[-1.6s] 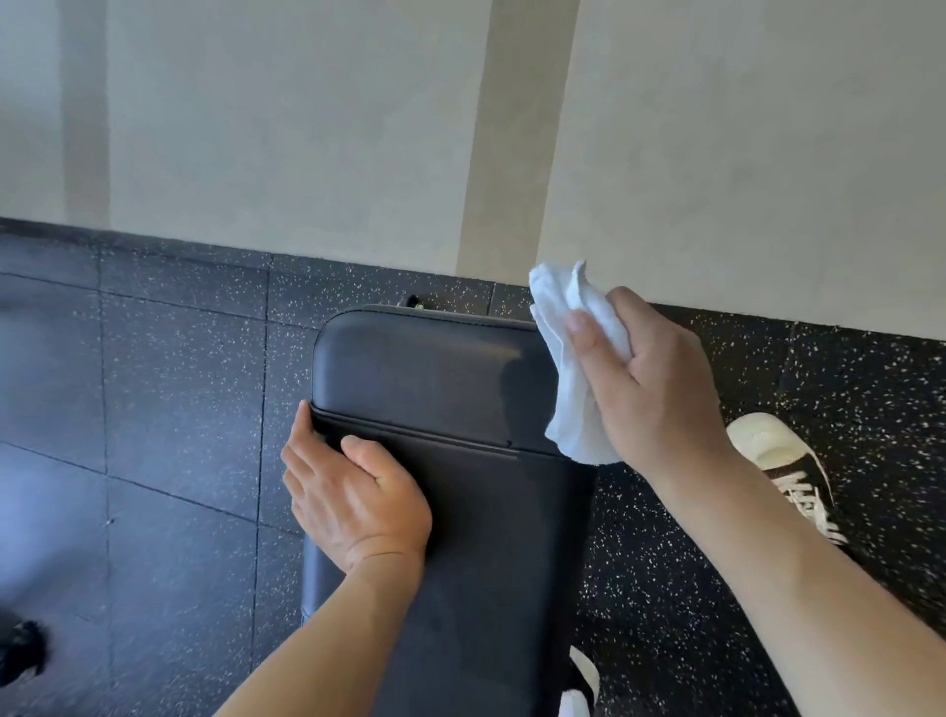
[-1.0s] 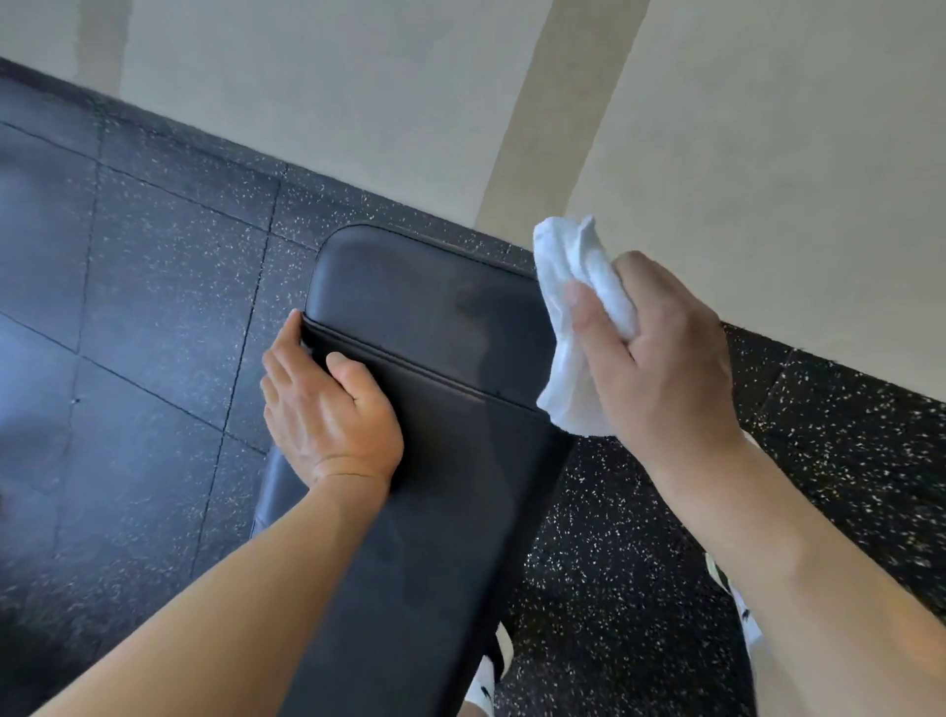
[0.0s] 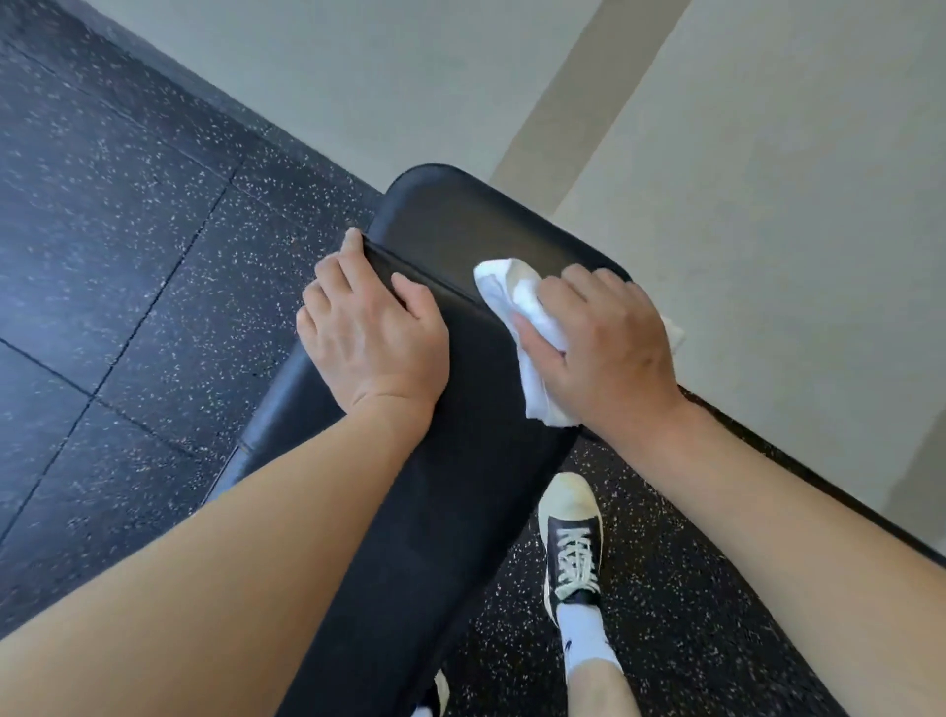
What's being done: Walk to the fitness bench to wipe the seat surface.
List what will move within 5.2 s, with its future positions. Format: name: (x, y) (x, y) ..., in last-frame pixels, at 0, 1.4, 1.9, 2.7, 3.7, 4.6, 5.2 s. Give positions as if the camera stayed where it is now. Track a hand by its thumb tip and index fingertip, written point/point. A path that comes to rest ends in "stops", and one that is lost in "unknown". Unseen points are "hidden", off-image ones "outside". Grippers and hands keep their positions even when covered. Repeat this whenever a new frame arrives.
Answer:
white cleaning cloth: (541, 337) (437, 221) (368, 426) (256, 402) (495, 407) outside outside
left hand: (393, 282)/(348, 239) (395, 280)/(350, 238) (294, 383)/(292, 396) (235, 444)/(246, 470) (234, 442)/(242, 465) (101, 674)/(134, 665) outside
right hand: (531, 305)/(560, 321) (427, 188)/(434, 176) (358, 411)/(381, 415) (253, 400)/(265, 398) (477, 381)/(507, 391) outside outside

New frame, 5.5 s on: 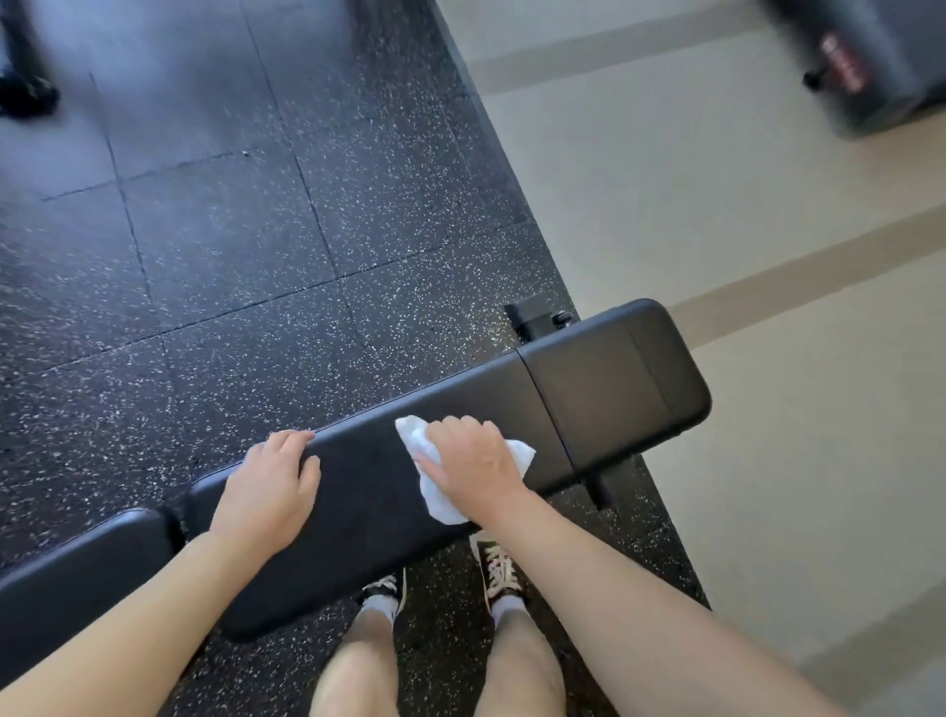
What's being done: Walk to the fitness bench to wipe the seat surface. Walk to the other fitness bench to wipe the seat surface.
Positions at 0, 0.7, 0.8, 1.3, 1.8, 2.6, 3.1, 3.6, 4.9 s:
white cleaning cloth: (440, 470) (568, 144) hidden hidden hidden hidden hidden hidden hidden
left hand: (309, 461)/(307, 439) outside unknown
right hand: (421, 455)/(441, 451) outside/(631, 45) unknown

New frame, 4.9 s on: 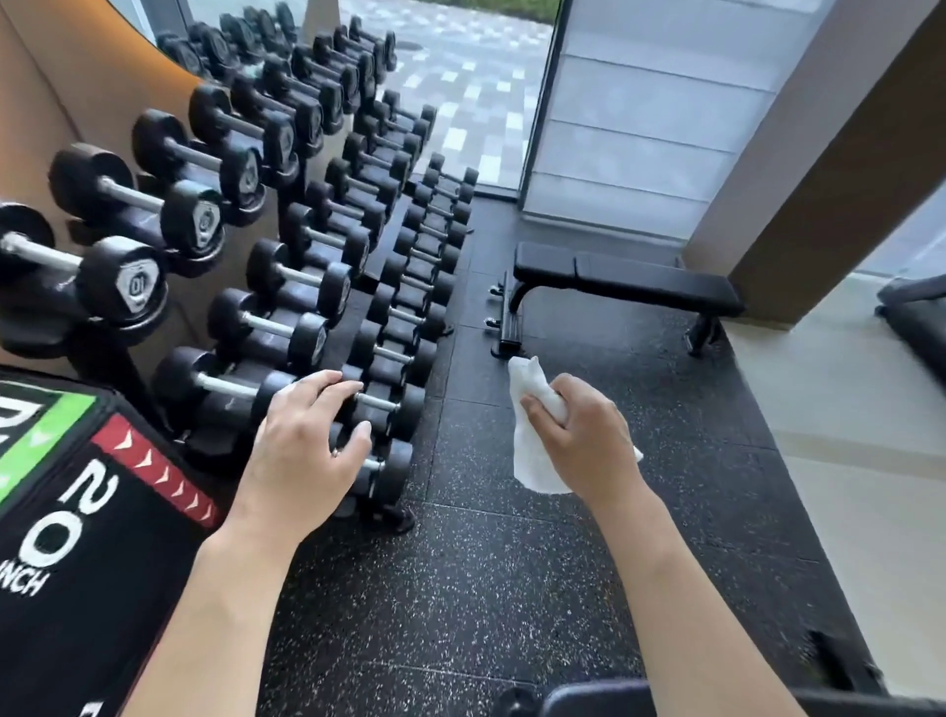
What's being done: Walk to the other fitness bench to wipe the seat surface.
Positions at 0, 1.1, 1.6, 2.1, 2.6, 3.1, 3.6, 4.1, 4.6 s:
white cleaning cloth: (540, 426) (736, 316) (717, 257) (678, 188) (683, 171) (684, 149) (652, 129) (618, 106) (623, 118)
left hand: (361, 431)/(353, 387) (647, 257)/(637, 233) (636, 215)/(633, 192) (616, 161)/(613, 140) (628, 152)/(622, 130) (649, 118)/(628, 112) (611, 112)/(600, 102) (578, 95)/(571, 82) (587, 107)/(580, 97)
right hand: (532, 399)/(558, 422) (735, 297)/(752, 315) (717, 241)/(732, 254) (679, 175)/(690, 184) (684, 159)/(694, 169) (683, 137)/(691, 146) (649, 120)/(659, 126) (614, 99)/(623, 102) (620, 111)/(628, 116)

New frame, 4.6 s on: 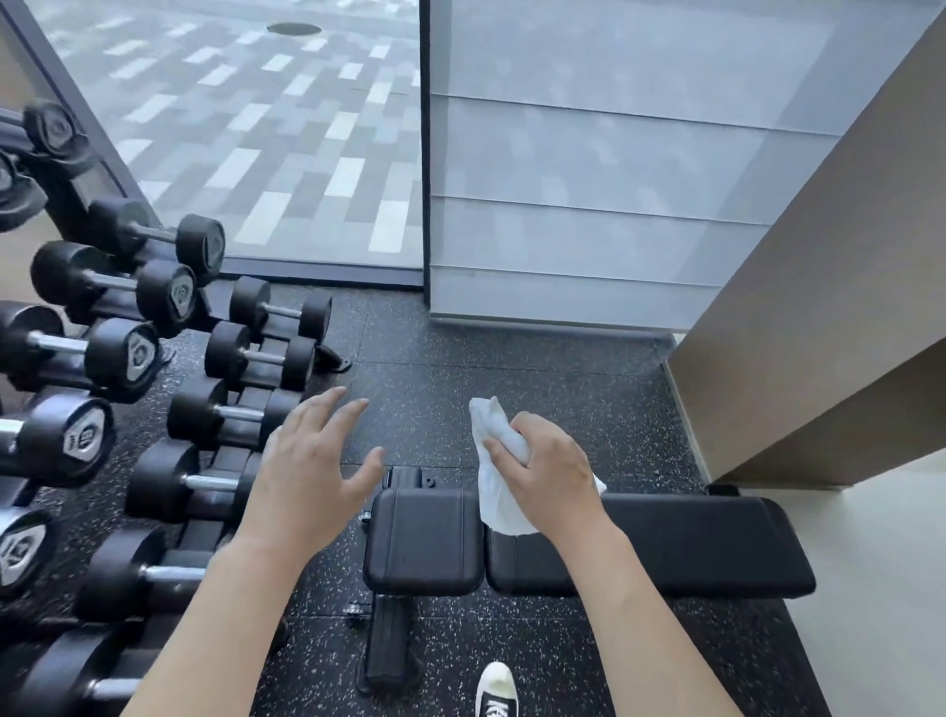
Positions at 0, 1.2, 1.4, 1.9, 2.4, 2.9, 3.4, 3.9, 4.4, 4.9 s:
white cleaning cloth: (503, 466) (410, 486) (397, 486) (377, 525) (380, 511) (379, 570) (403, 484) (409, 561) (392, 519) (391, 512)
left hand: (378, 451)/(361, 400) (369, 513)/(366, 493) (371, 536)/(366, 514) (379, 585)/(363, 554) (379, 581)/(364, 554) (371, 583)/(364, 555) (377, 527)/(371, 514) (371, 532)/(367, 520) (366, 534)/(369, 521) (362, 567)/(363, 552)
right hand: (492, 437)/(519, 458) (405, 478)/(417, 483) (390, 480)/(402, 481) (374, 520)/(383, 520) (375, 506)/(384, 504) (374, 569)/(385, 567) (396, 477)/(406, 477) (402, 554)/(412, 554) (391, 511)/(397, 511) (388, 508)/(396, 507)

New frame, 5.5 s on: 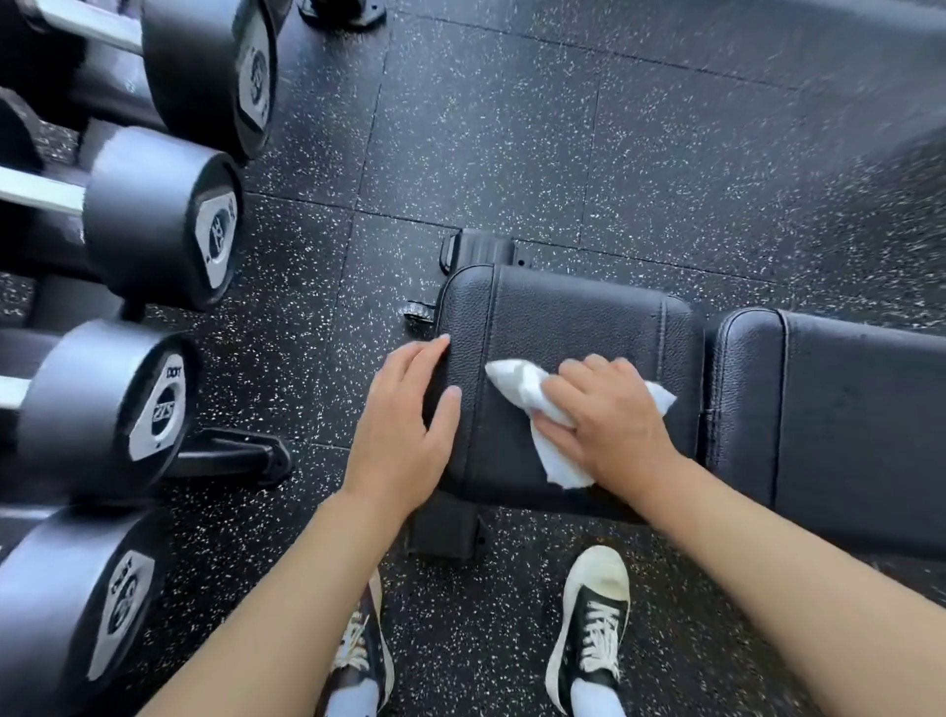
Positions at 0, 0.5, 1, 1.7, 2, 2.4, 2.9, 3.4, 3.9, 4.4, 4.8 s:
white cleaning cloth: (550, 414) (580, 452) (629, 280) (639, 291) (626, 314) (643, 349) (572, 274) (555, 287) (652, 293) (551, 278) (610, 282)
left hand: (452, 387)/(444, 339) (538, 332)/(543, 282) (539, 328)/(540, 278) (536, 333)/(537, 281) (536, 336)/(535, 283) (536, 336)/(534, 284) (532, 339)/(527, 288) (531, 340)/(527, 288) (530, 341)/(526, 286) (533, 336)/(515, 283) (533, 337)/(518, 280)
right hand: (538, 401)/(564, 400) (572, 436)/(593, 443) (629, 258)/(645, 272) (638, 273)/(651, 282) (625, 296)/(640, 304) (637, 322)/(653, 338) (561, 247)/(587, 262) (543, 260)/(564, 275) (642, 263)/(667, 290) (543, 246)/(563, 263) (596, 255)/(625, 274)

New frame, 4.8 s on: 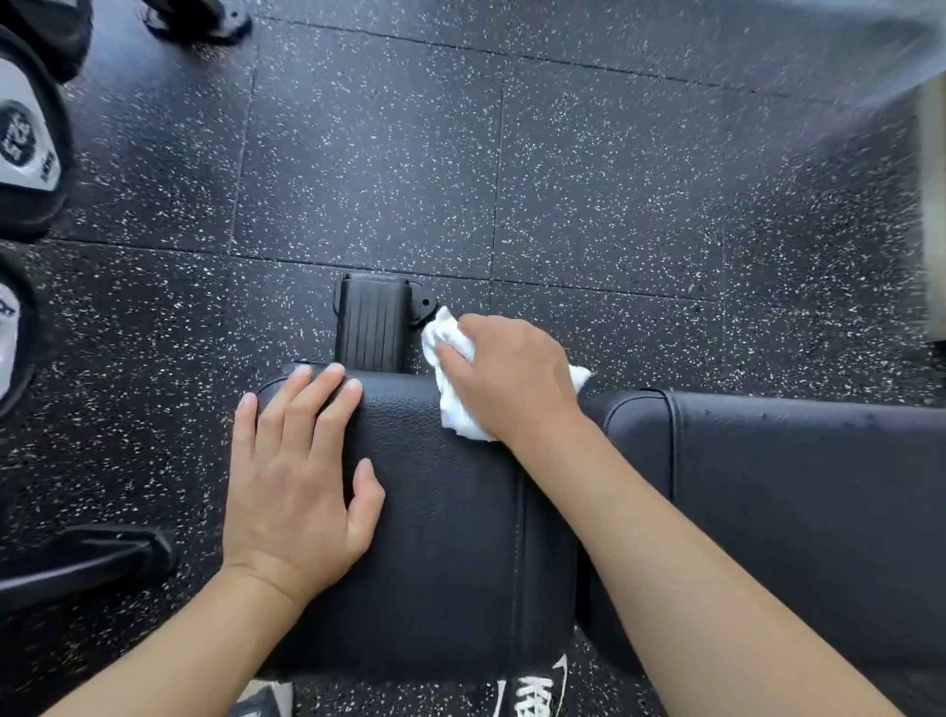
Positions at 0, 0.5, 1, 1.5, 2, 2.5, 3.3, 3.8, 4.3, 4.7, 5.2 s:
white cleaning cloth: (463, 374) (413, 377) (243, 403) (232, 423) (203, 470) (442, 474) (496, 374) (506, 375) (513, 514) (517, 552) (502, 566)
left hand: (362, 460)/(344, 385) (333, 502)/(328, 428) (337, 677)/(336, 584) outside/(330, 605) outside/(330, 607) (342, 513)/(348, 434) (413, 397)/(403, 374) (415, 398)/(404, 375) (422, 400)/(402, 374) stops
right hand: (446, 339)/(478, 365) (384, 347)/(431, 370) (195, 384)/(239, 387) (197, 401)/(227, 399) (161, 479)/(211, 458) (437, 453)/(471, 468) (499, 338)/(518, 356) (507, 353)/(522, 364) (528, 491)/(540, 504) (529, 523)/(542, 545) (516, 549)/(525, 528)

